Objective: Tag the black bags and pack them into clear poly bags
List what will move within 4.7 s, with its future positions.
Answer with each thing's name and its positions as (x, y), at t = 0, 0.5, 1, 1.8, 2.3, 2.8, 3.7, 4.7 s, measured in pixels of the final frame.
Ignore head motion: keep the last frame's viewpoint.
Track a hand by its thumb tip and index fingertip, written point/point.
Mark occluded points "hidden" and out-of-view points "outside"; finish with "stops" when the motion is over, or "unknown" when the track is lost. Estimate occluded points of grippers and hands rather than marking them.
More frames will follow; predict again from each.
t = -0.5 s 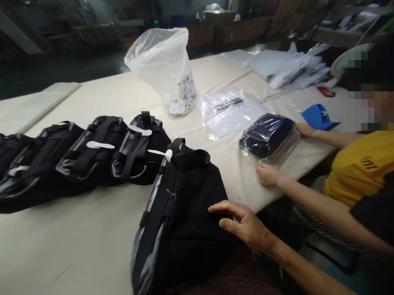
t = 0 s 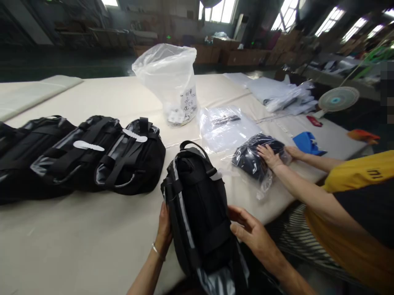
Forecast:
black fabric bag: (198, 217) (192, 227) (190, 209) (191, 204) (185, 227) (184, 185) (191, 197) (191, 194)
right hand: (234, 226)/(226, 211) (234, 239)/(218, 224) (196, 242)/(188, 226) (211, 223)/(206, 217) (197, 247)/(205, 244) (208, 181)/(203, 180) (203, 186)/(198, 188) unknown

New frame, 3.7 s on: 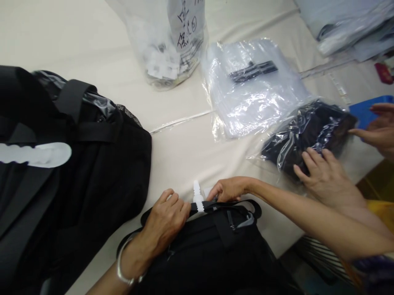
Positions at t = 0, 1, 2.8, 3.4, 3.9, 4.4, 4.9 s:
black fabric bag: (206, 254) (207, 256) (206, 277) (212, 266) (216, 268) (216, 195) (216, 195)
black fabric bag: (68, 180) (68, 180) (68, 180) (68, 180) (68, 180) (69, 191) (23, 175)
left hand: (185, 205)/(183, 215) (188, 220)/(191, 202) unknown

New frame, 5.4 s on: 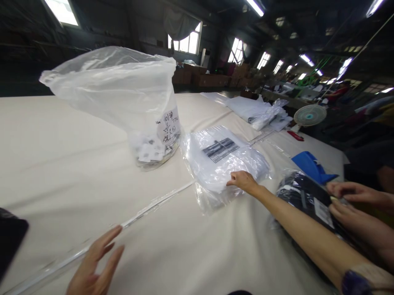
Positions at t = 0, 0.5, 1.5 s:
clear poly bag: (222, 160) (222, 183) (150, 229)
left hand: (128, 244)/(128, 228) (187, 215)/(184, 224) outside
right hand: (229, 182)/(233, 183) (189, 225)/(196, 216) (220, 201)/(224, 201)

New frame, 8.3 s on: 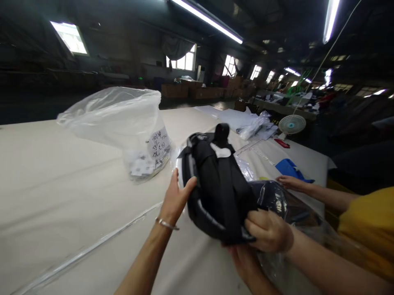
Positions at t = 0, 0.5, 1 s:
black fabric bag: (215, 188) (184, 263) hidden
left hand: (189, 182)/(178, 173) (152, 280)/(154, 259) unknown
right hand: (233, 225)/(231, 231) (232, 258)/(226, 240) unknown

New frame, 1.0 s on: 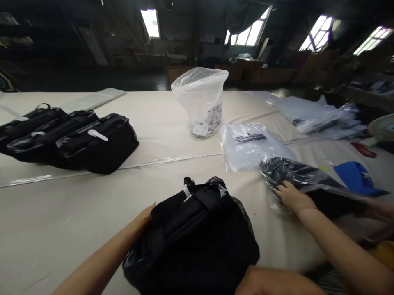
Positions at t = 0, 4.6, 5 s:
clear poly bag: (252, 146) (246, 145) (231, 139)
right hand: (281, 218)/(281, 224) (252, 159)/(252, 161) (216, 153)/(220, 155)

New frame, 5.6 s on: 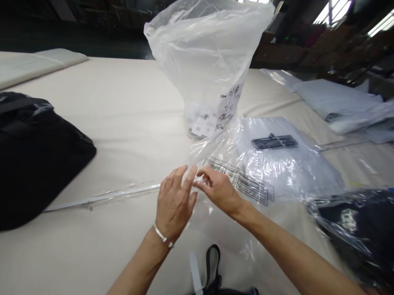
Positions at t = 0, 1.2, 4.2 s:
black fabric bag: (225, 292) (225, 292) outside
clear poly bag: (231, 180) (151, 209) outside
left hand: (188, 188)/(190, 172) (75, 275)/(82, 284) outside
right hand: (199, 180)/(199, 177) (218, 211)/(223, 205) outside

